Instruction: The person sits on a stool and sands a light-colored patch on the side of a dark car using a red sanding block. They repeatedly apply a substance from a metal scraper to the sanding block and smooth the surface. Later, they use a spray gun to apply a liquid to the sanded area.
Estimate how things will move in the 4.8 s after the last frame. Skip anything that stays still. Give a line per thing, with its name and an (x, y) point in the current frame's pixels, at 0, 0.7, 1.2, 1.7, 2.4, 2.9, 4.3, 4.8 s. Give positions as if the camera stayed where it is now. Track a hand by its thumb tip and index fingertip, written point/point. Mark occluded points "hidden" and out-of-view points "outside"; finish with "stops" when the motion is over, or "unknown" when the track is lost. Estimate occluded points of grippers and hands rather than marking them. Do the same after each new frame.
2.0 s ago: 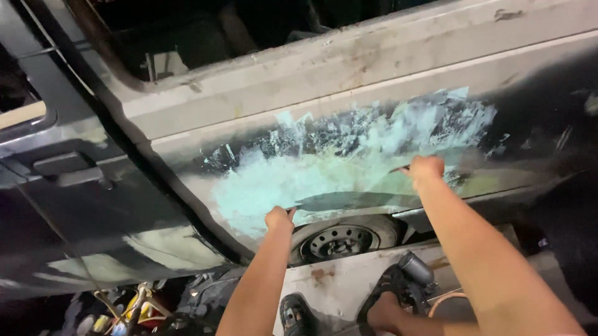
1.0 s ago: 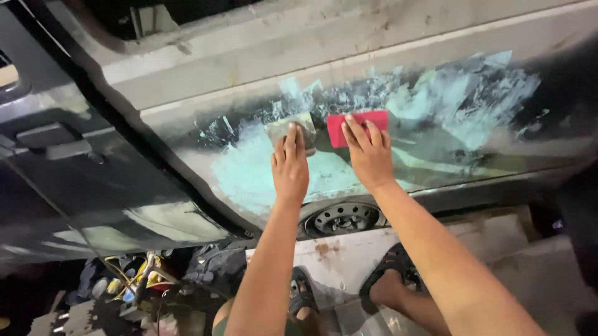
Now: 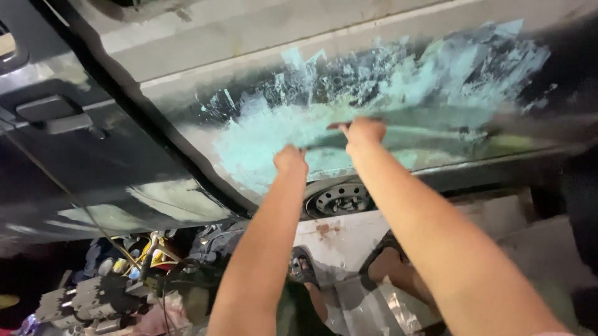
red sanding block: (353, 124) (349, 90) (357, 154) (393, 253) (391, 247) (400, 246) (278, 235) (274, 211)
metal scraper: (299, 151) (283, 99) (304, 160) (312, 268) (340, 285) (343, 264) (334, 269) (334, 269)
gray spray gun with cup and orange hose: (415, 235) (415, 235) (415, 235) (415, 235) (415, 235) (415, 235) (422, 239) (428, 204)
left hand: (306, 151)/(299, 156) (271, 125)/(285, 95) (298, 178)/(305, 155) (312, 265)/(304, 259) (337, 287)/(337, 280) (345, 252)/(345, 253) (268, 241)/(275, 237) (270, 210)/(285, 208)
right hand: (346, 135)/(359, 139) (345, 105)/(335, 95) (357, 164)/(345, 156) (393, 257)/(396, 257) (383, 248)/(393, 252) (400, 242)/(410, 247) (427, 264)/(431, 263) (411, 226)/(417, 226)

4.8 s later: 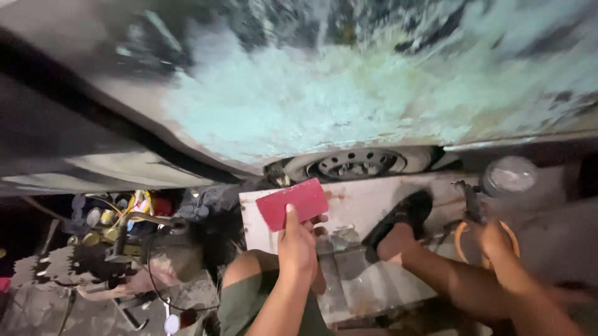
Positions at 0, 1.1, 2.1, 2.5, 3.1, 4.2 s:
red sanding block: (292, 204) (241, 111) (285, 96) (261, 145) (260, 115) (342, 130)
gray spray gun with cup and orange hose: (493, 190) (527, 229) (544, 212) (562, 236) (555, 223) (592, 261)
left hand: (287, 206)/(306, 199) (251, 123)/(241, 115) (305, 115)/(295, 110) (276, 155)/(270, 143) (259, 116)/(275, 119) (343, 130)/(358, 130)
right hand: (464, 215)/(470, 214) (422, 254)/(450, 286) (458, 250)/(473, 234) (468, 265)/(486, 251) (456, 251)/(487, 236) (471, 290)/(489, 281)

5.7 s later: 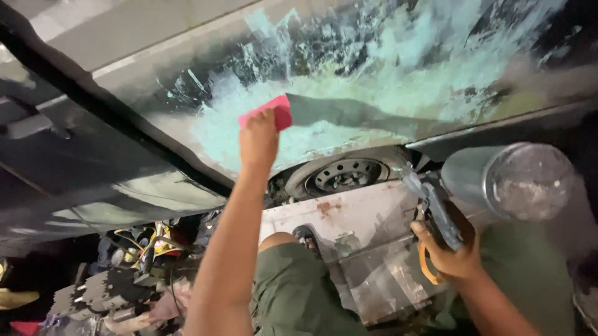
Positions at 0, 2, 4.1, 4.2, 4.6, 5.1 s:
red sanding block: (266, 114) (257, 149) (233, 131) (237, 134) (280, 185) (262, 165)
gray spray gun with cup and orange hose: (475, 191) (435, 217) (427, 215) (429, 215) (434, 214) (437, 212)
left hand: (268, 129)/(266, 116) (249, 154)/(258, 156) (235, 144)/(237, 129) (240, 143)/(241, 129) (276, 196)/(280, 196) (257, 160)/(267, 162)
right hand: (416, 225)/(422, 213) (388, 253)/(392, 238) (414, 233)/(395, 229) (414, 236)/(398, 228) (405, 243)/(399, 233) (415, 248)/(406, 234)

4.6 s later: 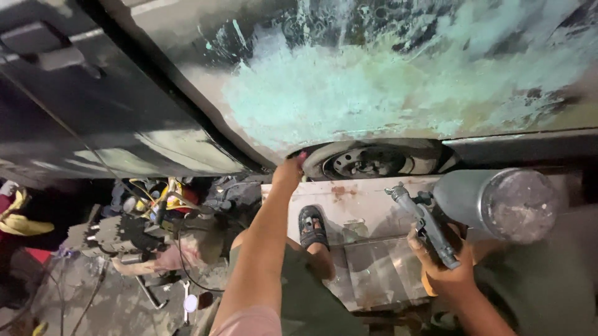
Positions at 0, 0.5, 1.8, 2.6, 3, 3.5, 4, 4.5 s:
red sanding block: (300, 158) (286, 134) (309, 94) (322, 144) (326, 108) (303, 135) (284, 148) (293, 153)
gray spray gun with cup and orange hose: (462, 213) (465, 212) (477, 214) (499, 216) (491, 216) (493, 220) (482, 214) (469, 215)
left hand: (294, 169)/(298, 169) (283, 128)/(292, 132) (314, 114)/(307, 100) (313, 139)/(319, 144) (318, 108)/(328, 107) (294, 132)/(301, 129) (279, 148)/(291, 144) (282, 155)/(287, 156)
right hand: (425, 237)/(420, 227) (434, 244)/(426, 228) (472, 239)/(431, 222) (437, 246)/(441, 235) (430, 246)/(437, 233) (435, 247)/(439, 235) (427, 247)/(434, 237) (421, 243)/(427, 233)

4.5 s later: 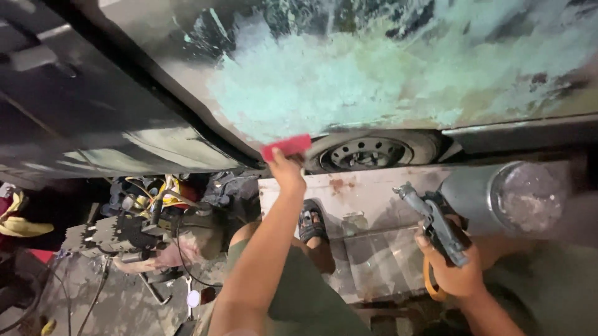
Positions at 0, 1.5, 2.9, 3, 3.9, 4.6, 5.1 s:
red sanding block: (286, 147) (355, 127) (448, 105) (470, 100) (290, 127) (238, 69) (267, 119)
gray spray gun with cup and orange hose: (469, 207) (514, 216) outside outside (444, 85) (385, 85) (420, 84)
left hand: (274, 150)/(280, 151) (350, 129)/(339, 128) (441, 105)/(423, 114) (462, 100)/(444, 108) (284, 120)/(277, 124) (220, 69)/(218, 66) (259, 119)/(264, 120)
right hand: (420, 238)/(425, 227) (449, 247)/(459, 231) (580, 125)/outside outside (397, 136)/(416, 135) (342, 139)/(365, 136) (375, 137)/(395, 135)

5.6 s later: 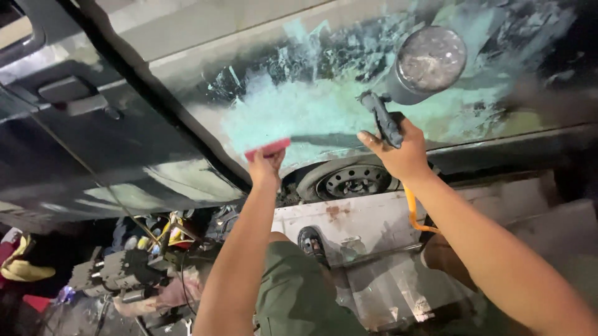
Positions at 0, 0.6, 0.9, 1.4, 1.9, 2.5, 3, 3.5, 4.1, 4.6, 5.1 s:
red sanding block: (268, 148) (244, 80) (282, 86) (355, 115) (301, 100) (308, 156) (265, 113) (284, 128) (329, 160) (330, 115) (355, 122)
gray spray gun with cup and orange hose: (408, 89) (424, 115) (447, 115) (433, 97) (429, 111) (436, 117) (433, 123) (422, 131) (440, 132) (447, 122) (472, 115)
left hand: (258, 147)/(260, 148) (249, 90)/(240, 80) (294, 100)/(287, 94) (353, 127)/(352, 123) (289, 91)/(289, 92) (301, 156)/(299, 157) (254, 112)/(249, 114) (274, 122)/(269, 123) (326, 156)/(322, 161) (321, 116)/(320, 115) (353, 118)/(347, 118)
right hand: (361, 133)/(379, 134) (385, 156)/(402, 155) (400, 154)/(416, 156) (388, 142)/(408, 143) (391, 149)/(411, 157) (398, 159)/(417, 162) (393, 162)/(404, 156) (385, 170)/(397, 162) (400, 177)/(414, 164) (402, 168)/(420, 153) (420, 155)/(436, 151)

